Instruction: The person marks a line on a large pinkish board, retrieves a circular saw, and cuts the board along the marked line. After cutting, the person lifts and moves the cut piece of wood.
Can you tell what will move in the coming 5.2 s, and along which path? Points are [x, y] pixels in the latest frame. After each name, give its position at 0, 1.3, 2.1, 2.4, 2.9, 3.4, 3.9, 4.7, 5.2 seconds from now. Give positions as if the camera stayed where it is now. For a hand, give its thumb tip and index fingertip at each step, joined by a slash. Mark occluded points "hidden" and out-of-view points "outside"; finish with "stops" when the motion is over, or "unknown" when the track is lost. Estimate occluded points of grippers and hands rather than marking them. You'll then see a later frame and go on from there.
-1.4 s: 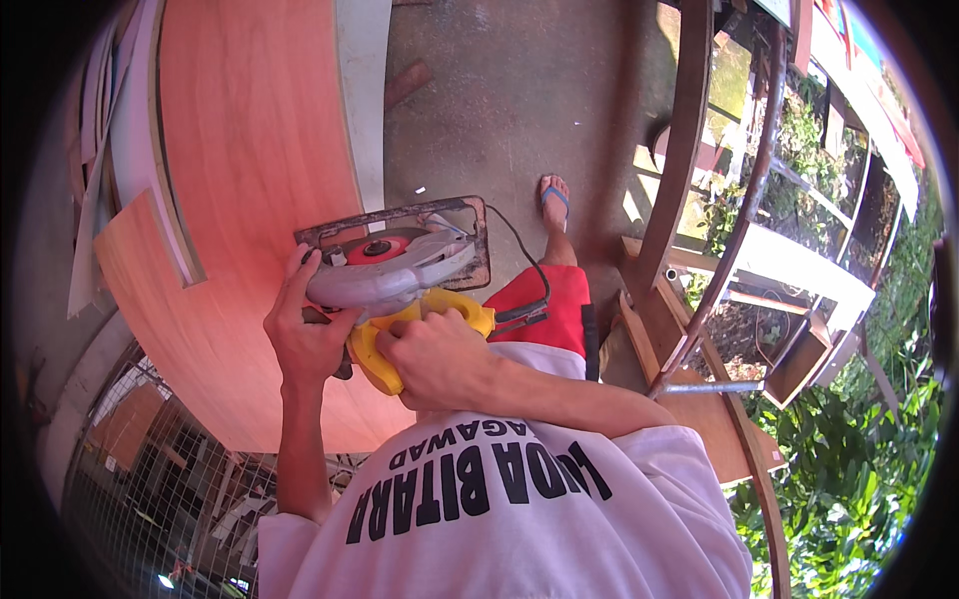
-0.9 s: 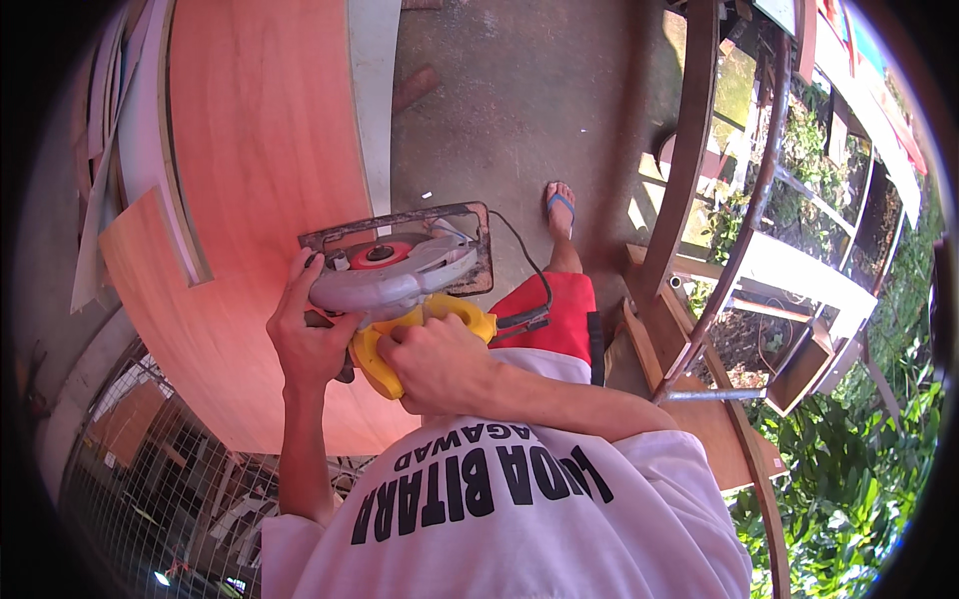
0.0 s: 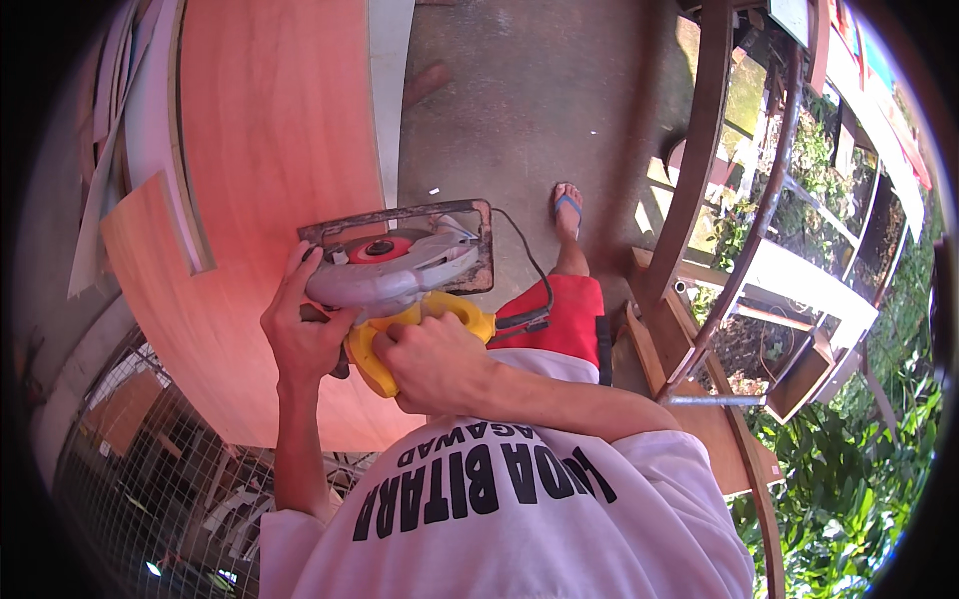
yellow and grey circular saw: [397, 289] [371, 289] [357, 292] [349, 299] [341, 294] [334, 294] [323, 296] [310, 298] [299, 299]
left hand: [351, 305]/[316, 251] [326, 309]/[293, 256] [314, 313]/[282, 259] [307, 317]/[275, 266] [297, 314]/[265, 261] [288, 313]/[258, 264] [281, 316]/[250, 268] [270, 318]/[239, 271] [261, 320]/[230, 273]
right hand: [411, 381]/[402, 353] [381, 382]/[375, 356] [368, 382]/[362, 358] [359, 388]/[355, 366] [349, 382]/[344, 362] [342, 385]/[334, 362] [334, 384]/[326, 364] [321, 384]/[314, 364] [311, 385]/[302, 365]

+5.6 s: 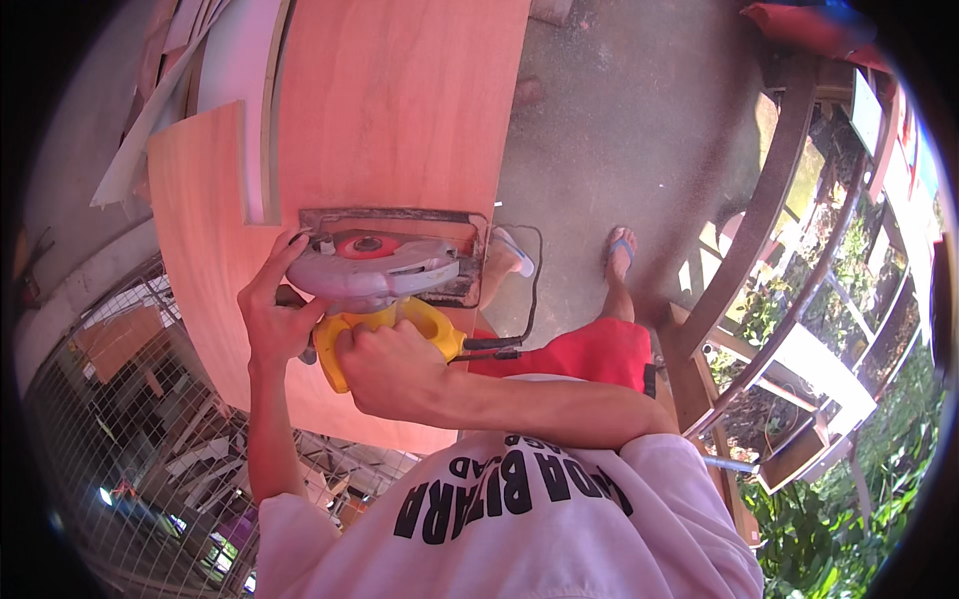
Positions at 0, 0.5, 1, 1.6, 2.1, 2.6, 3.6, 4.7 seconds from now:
yellow and grey circular saw: [376, 285] [373, 282] [364, 281] [354, 280] [345, 280] [338, 278] [329, 275] [317, 270]
left hand: [327, 294]/[303, 237] [318, 293]/[300, 235] [310, 292]/[291, 233] [304, 293]/[284, 234] [296, 292]/[275, 235] [287, 291]/[269, 235] [278, 290]/[261, 235] [270, 287]/[249, 234]
right hand: [370, 378]/[364, 352] [366, 374]/[361, 349] [356, 370]/[350, 349] [348, 371]/[342, 349] [337, 371]/[331, 350] [330, 368]/[325, 348] [318, 363]/[313, 344] [302, 359]/[298, 341]

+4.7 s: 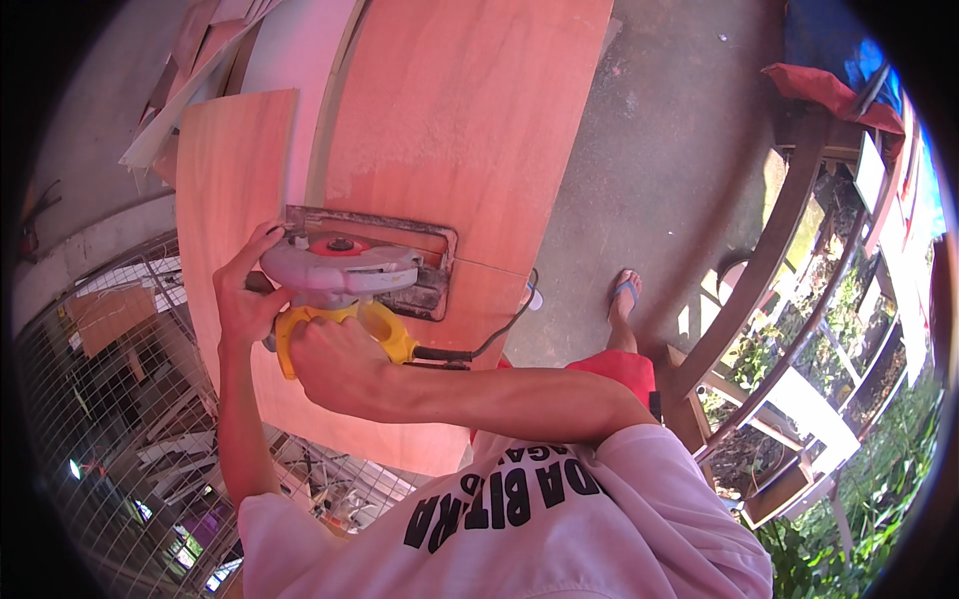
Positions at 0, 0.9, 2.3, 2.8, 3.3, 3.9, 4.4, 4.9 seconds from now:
yellow and grey circular saw: [345, 280] [335, 277] [320, 275] [316, 272] [313, 272] [311, 273] [309, 271] [312, 265]
left hand: [291, 290]/[277, 231] [283, 287]/[269, 230] [267, 282]/[257, 230] [264, 279]/[251, 226] [265, 278]/[250, 225] [263, 278]/[250, 225] [255, 276]/[246, 223] [258, 258]/[247, 216]
right hand: [320, 369]/[317, 349] [313, 366]/[310, 350] [297, 364]/[296, 352] [290, 360]/[289, 350] [286, 357]/[286, 349] [285, 359]/[284, 342] [281, 358]/[280, 342] [274, 352]/[274, 336]

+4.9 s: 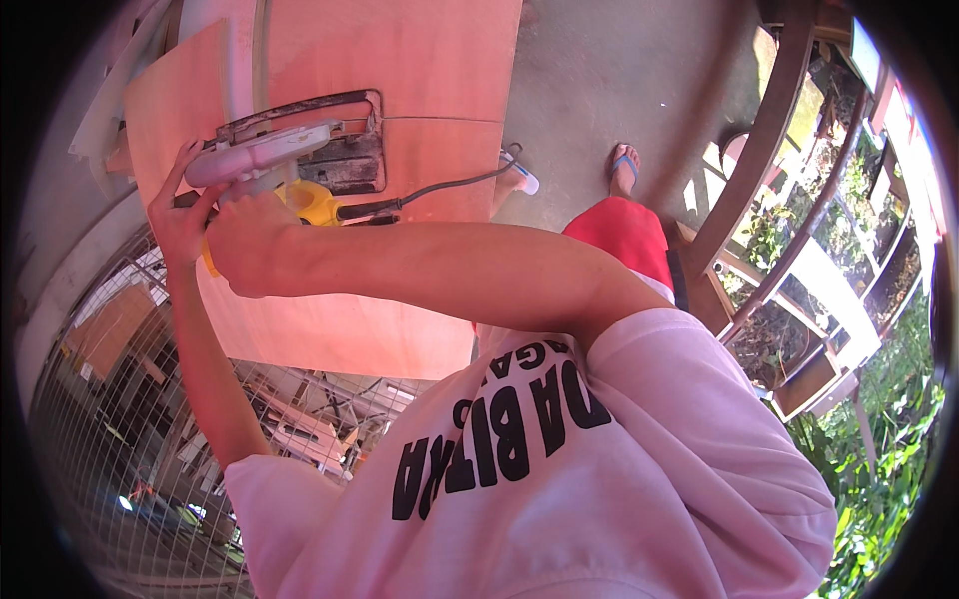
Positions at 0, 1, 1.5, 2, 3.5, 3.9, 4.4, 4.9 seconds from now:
yellow and grey circular saw: [276, 168] [271, 175] [272, 181] [279, 222] [511, 187] [528, 191] stops
left hand: [220, 179]/[202, 143] [227, 198]/[208, 164] [227, 202]/[207, 165] [220, 246]/[190, 205] [449, 189]/[431, 133] [470, 195]/[454, 138] stops
right hand: [249, 269]/[248, 253] [257, 273]/[254, 257] [258, 276]/[253, 261] [286, 341]/[273, 310] [509, 295]/[499, 257] [531, 296]/[524, 259] stops

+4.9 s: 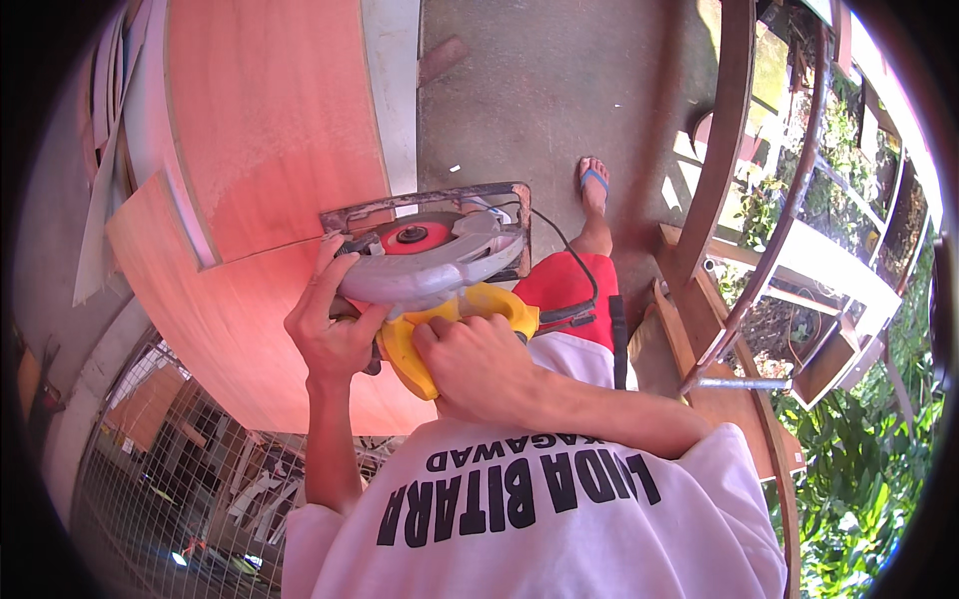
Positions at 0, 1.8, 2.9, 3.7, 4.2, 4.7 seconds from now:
yellow and grey circular saw: [429, 286] [399, 288] [362, 288] [329, 293] [306, 298] [307, 295]
left hand: [383, 299]/[352, 256] [354, 302]/[322, 264] [311, 306]/[282, 271] [283, 313]/[252, 280] [263, 317]/[236, 285] [267, 315]/[236, 284]
right hand: [451, 378]/[443, 345] [418, 381]/[404, 351] [376, 384]/[367, 361] [343, 385]/[333, 364] [325, 389]/[314, 367] [323, 384]/[305, 348]

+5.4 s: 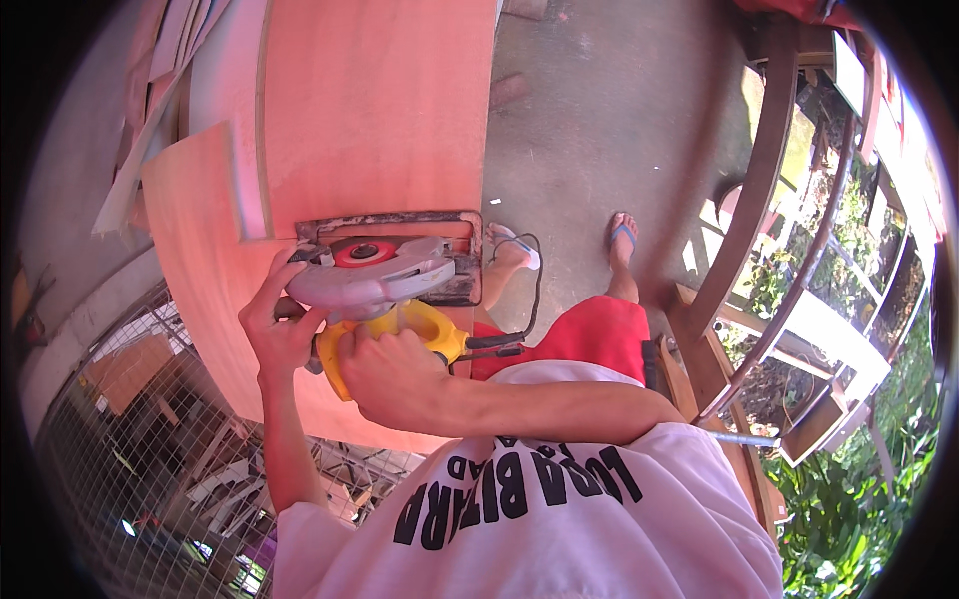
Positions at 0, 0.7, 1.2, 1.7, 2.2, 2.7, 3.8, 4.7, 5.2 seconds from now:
yellow and grey circular saw: [375, 292] [377, 300] [377, 298] [383, 291] [394, 325] [630, 302] [676, 276] [673, 259] [694, 246]
long rectangular pinkish plywood piece: [378, 96] [378, 96] [378, 96] [378, 96] [378, 96] [378, 96] [393, 114] [377, 37] [377, 37]
left hand: [326, 305]/[301, 263] [325, 311]/[301, 273] [328, 308]/[287, 265] [318, 306]/[322, 332] [372, 329]/[363, 331] [644, 352]/[603, 321] [293, 142]/[285, 159] [356, 263]/[283, 267] [457, 393]/[408, 376]
right hand: [375, 385]/[365, 349] [375, 387]/[368, 356] [379, 391]/[370, 354] [384, 382]/[376, 345] [446, 407]/[424, 368] [669, 406]/[663, 372] [706, 336]/[706, 313] [712, 305]/[710, 285] [732, 270]/[732, 257]

